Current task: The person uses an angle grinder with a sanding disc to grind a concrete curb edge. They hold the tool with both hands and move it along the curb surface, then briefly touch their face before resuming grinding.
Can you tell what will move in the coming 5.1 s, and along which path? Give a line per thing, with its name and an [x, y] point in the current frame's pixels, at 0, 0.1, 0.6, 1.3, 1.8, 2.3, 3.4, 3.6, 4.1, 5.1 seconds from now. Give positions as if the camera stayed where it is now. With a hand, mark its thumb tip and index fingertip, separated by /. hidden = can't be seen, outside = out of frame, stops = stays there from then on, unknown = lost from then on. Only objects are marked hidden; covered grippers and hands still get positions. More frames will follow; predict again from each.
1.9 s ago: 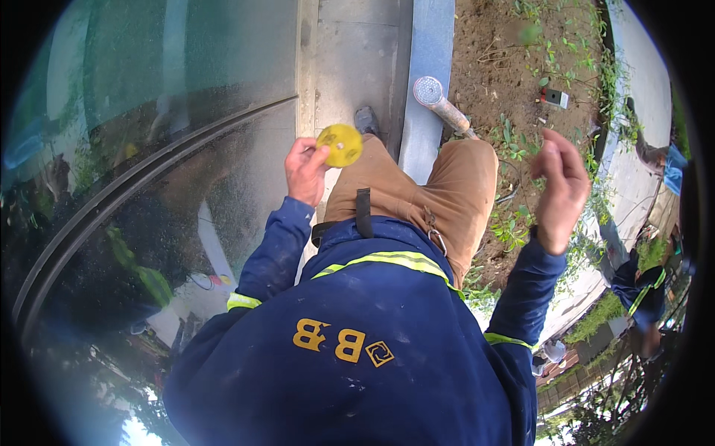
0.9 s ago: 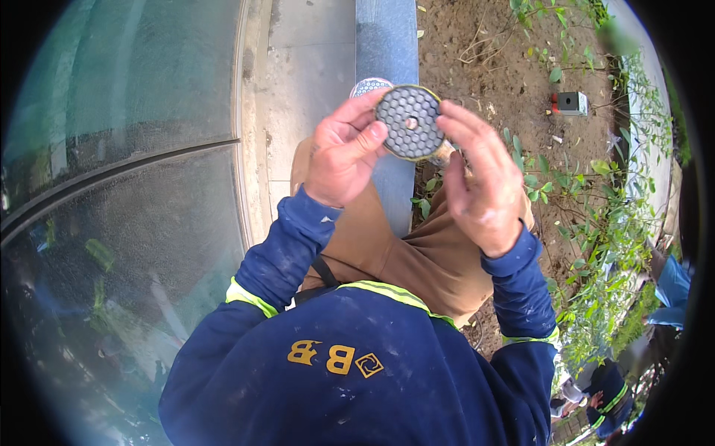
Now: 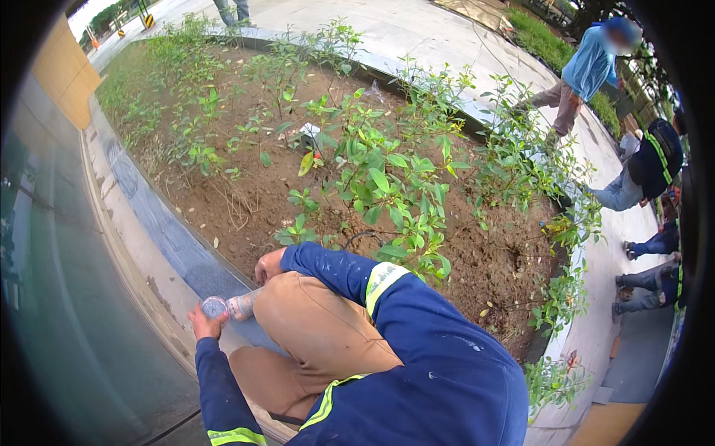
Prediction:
yellow-backed honeycomb polishing disc: hidden hidden hidden hidden hidden [172, 331] [259, 356] [245, 360] [222, 320] [225, 316]
worn gray-white polishing disc: [213, 307] [220, 307] [216, 312] [218, 317] [213, 320] [161, 287] [263, 328] stops
left hand: [225, 316]/[198, 304] [231, 317]/[205, 305] [227, 317]/[203, 314] [222, 321]/[205, 325] [211, 322]/[210, 330] [155, 300]/[161, 308] [246, 332]/[252, 339] [233, 351]/[236, 346] [217, 324]/[206, 319] [220, 320]/[210, 316]
right hand: [265, 290]/[263, 282] [271, 294]/[265, 289] [272, 298]/[265, 293] [277, 309]/[270, 303] [273, 307]/[265, 299] [281, 301]/[268, 289] stops

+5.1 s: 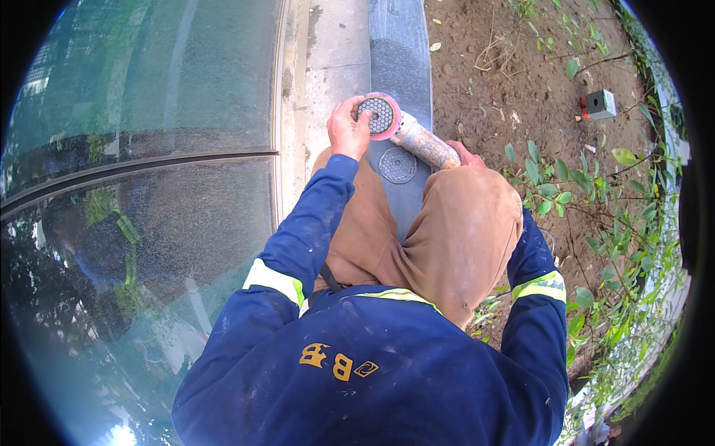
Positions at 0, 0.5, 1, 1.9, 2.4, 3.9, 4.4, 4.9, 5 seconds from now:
angle grinder with pink backing pad: [416, 137] [414, 137] [416, 141] [417, 141] [418, 143] [419, 137] [422, 138] [521, 90] [565, 122]
yellow-backed honeycomb polishing disc: [375, 115] [373, 114] hidden hidden hidden [382, 109] [380, 117] [471, 12] outside
left hand: [365, 112]/[360, 98] [365, 109]/[357, 96] [412, 94]/[385, 66] [417, 90]/[393, 60] [412, 78]/[385, 48] [383, 62]/[375, 76] [383, 109]/[385, 103] [511, 25]/outside unknown
right hand: [442, 169]/[444, 144] [438, 169]/[441, 144] [439, 174]/[442, 145] [436, 179]/[440, 147] [437, 179]/[441, 148] [441, 177]/[445, 146] [449, 178]/[451, 142] [515, 166]/[546, 104] [574, 213]/[557, 120]

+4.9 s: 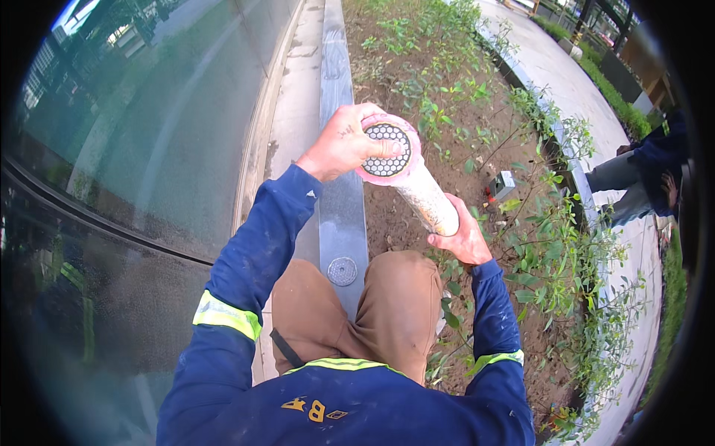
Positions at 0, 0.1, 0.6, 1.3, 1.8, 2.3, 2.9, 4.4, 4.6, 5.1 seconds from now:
angle grinder with pink backing pad: [418, 187] [437, 191] [472, 258] [495, 277] [500, 278] [493, 252] [500, 225] [452, 181] [439, 185] [419, 194]
yellow-backed honeycomb polishing disc: [384, 149] [409, 134] [478, 194] [508, 201] [510, 201] [479, 186] hidden hidden hidden hidden
worn gray-white polishing disc: [342, 271] [342, 271] [342, 271] [349, 280] [270, 256] [271, 344] [279, 412] [290, 332] [293, 336] [253, 267]
left hand: [402, 151]/[398, 132] [430, 142]/[429, 113] [455, 168]/[456, 137] [352, 294]/[354, 265] [282, 264]/[264, 243] [265, 363]/[256, 363] [278, 413]/[263, 407] [303, 335]/[290, 328] [302, 337]/[289, 329] [246, 272]/[241, 269]
right hand: [427, 240]/[443, 195] [465, 242]/[449, 200] [493, 295]/[444, 256] [515, 305]/[472, 262] [519, 303]/[482, 254] [496, 294]/[474, 242] [474, 260]/[504, 218] [452, 220]/[475, 182] [439, 226]/[455, 185] [422, 230]/[436, 192]

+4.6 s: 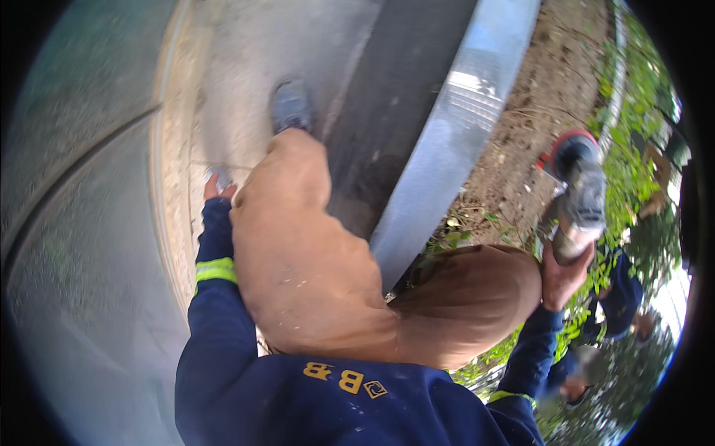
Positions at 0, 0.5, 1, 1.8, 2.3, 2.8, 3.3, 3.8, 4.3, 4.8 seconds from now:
angle grinder with pink backing pad: [580, 206] [572, 211] [538, 206] [586, 233] [542, 203] [514, 193] [486, 192] [482, 193] [486, 187] [488, 183]
worn gray-white polishing disc: [219, 178] [196, 114] [431, 236] stops
left hand: [235, 185]/[217, 171] [183, 139]/[172, 130] [531, 247]/[518, 220] [613, 228]/[606, 196] [564, 212]/[557, 198] [523, 221]/[511, 195] [508, 203]/[511, 180] [505, 192]/[503, 186] [512, 186]/[507, 180] [514, 181]/[510, 175]
right hand: [549, 240]/[590, 235] [544, 244]/[584, 233] [520, 246]/[551, 215] [531, 271]/[582, 241] [501, 262]/[545, 226] [489, 240]/[511, 207] [477, 237]/[492, 206] [477, 243]/[491, 207] [479, 238]/[494, 201] [482, 234]/[498, 198]

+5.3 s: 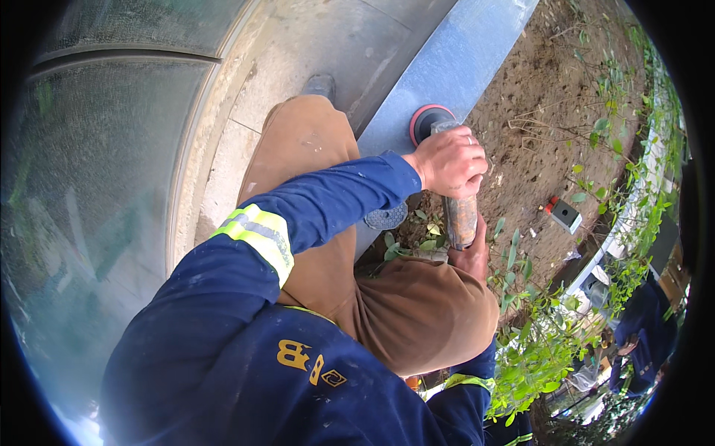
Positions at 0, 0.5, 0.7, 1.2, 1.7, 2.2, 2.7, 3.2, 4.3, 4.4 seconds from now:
angle grinder with pink backing pad: [457, 185] [454, 187] [448, 184] [455, 190] [437, 193] [427, 186] [432, 173] [442, 171] [457, 205] [460, 206]
left hand: [476, 179]/[473, 172] [474, 176]/[475, 169] [465, 171]/[466, 164] [476, 183]/[475, 175] [452, 179]/[457, 170] [436, 165]/[445, 159] [441, 147]/[450, 143] [449, 148]/[458, 143] [473, 197]/[480, 190] [476, 199]/[481, 192]
right hand: [454, 245]/[474, 211] [451, 241]/[474, 207] [447, 240]/[468, 204] [453, 248]/[474, 213] [444, 243]/[463, 208] [435, 238]/[453, 200] [440, 231]/[456, 191] [444, 229]/[463, 190] [450, 252]/[472, 225] [450, 254]/[473, 226]

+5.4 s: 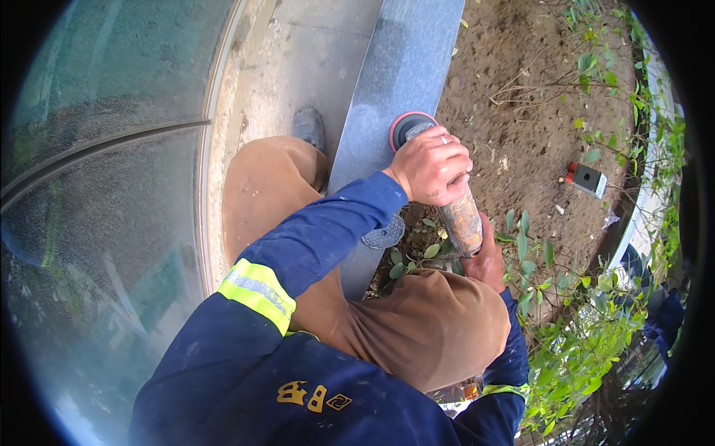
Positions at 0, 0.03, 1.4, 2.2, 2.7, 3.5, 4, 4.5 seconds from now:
angle grinder with pink backing pad: [451, 194] [454, 193] [458, 191] [460, 194] [469, 194] [451, 186] [445, 186] [442, 182]
left hand: [461, 177]/[464, 169] [463, 174]/[467, 166] [466, 172]/[468, 167] [466, 174]/[468, 168] [476, 175]/[479, 169] [459, 159]/[463, 156] [448, 157]/[453, 154] [443, 153]/[448, 149]
right hand: [460, 249]/[478, 211] [462, 248]/[480, 209] [466, 251]/[483, 210] [467, 253]/[483, 213] [471, 253]/[489, 212] [461, 242]/[477, 202] [458, 242]/[472, 199] [458, 239]/[471, 194]

